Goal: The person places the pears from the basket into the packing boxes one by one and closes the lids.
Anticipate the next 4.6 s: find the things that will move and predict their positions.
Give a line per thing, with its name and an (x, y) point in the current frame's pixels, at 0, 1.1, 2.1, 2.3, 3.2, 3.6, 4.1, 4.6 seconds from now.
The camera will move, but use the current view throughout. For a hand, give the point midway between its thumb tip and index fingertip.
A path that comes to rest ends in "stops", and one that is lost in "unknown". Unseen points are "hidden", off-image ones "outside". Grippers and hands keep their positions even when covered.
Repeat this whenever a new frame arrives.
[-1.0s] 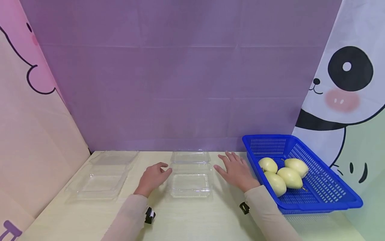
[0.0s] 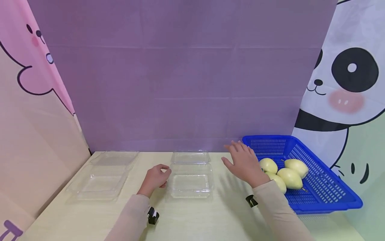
right hand: (218, 151) (241, 144) (254, 153) (255, 157) (257, 163) stops

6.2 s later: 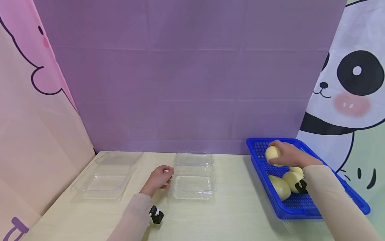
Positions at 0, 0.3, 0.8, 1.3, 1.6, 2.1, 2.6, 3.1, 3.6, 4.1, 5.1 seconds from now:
pale yellow pear: (274, 156) (273, 152) (265, 149) (255, 148) (248, 150) (238, 152) (229, 155) (215, 159) (205, 162) (196, 168) (186, 176)
right hand: (261, 153) (259, 151) (252, 148) (242, 147) (236, 149) (227, 153) (218, 155) (204, 159) (194, 163) (187, 166) (176, 174)

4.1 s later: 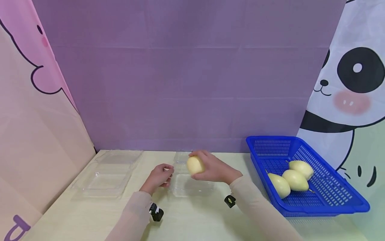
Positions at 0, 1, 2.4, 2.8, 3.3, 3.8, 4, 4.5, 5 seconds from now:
pale yellow pear: (196, 166) (186, 175) (182, 180) stops
right hand: (186, 165) (176, 172) (173, 175) (174, 174) (175, 172) (181, 164) (184, 159) (190, 154) (206, 149)

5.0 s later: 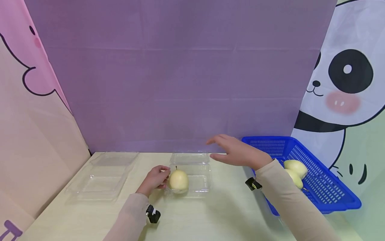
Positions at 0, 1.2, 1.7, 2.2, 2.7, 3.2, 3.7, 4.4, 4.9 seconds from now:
right hand: (203, 150) (241, 154) (252, 155) (256, 168) (259, 178) stops

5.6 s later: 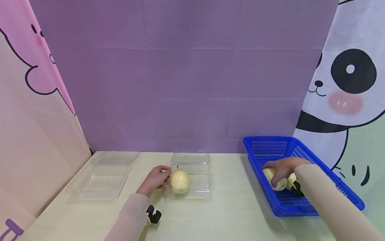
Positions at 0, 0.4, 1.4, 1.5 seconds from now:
pale yellow pear: (275, 179) (275, 177) (278, 171) (278, 170)
right hand: (261, 177) (262, 174) (266, 169) (266, 167)

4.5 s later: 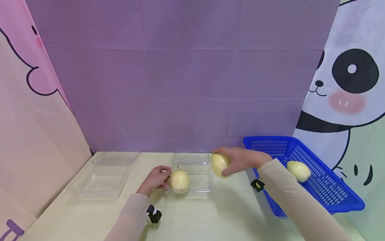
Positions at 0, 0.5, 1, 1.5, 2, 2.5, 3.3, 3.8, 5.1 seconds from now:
pale yellow pear: (221, 165) (211, 167) (204, 170) (200, 173) (198, 176) (198, 178) (199, 180) stops
right hand: (212, 163) (202, 165) (196, 168) (192, 170) (190, 174) (190, 176) (190, 178) (189, 174) (206, 158)

